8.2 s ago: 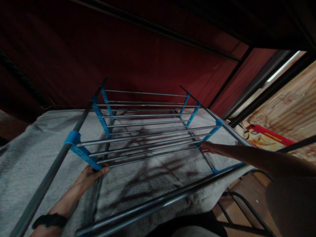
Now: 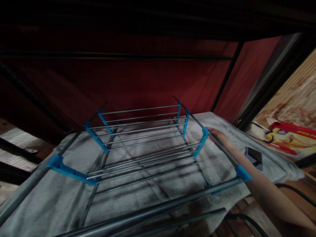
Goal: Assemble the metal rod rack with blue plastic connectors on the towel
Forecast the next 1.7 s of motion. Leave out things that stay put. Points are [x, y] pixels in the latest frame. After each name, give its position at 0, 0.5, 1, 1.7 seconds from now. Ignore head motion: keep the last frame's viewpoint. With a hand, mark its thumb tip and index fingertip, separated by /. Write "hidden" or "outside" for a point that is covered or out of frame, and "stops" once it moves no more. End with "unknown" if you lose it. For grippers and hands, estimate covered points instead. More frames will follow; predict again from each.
right hand: [207, 131]/[205, 129] [191, 114]/[190, 113] [187, 113]/[184, 114] [185, 112]/[183, 113]

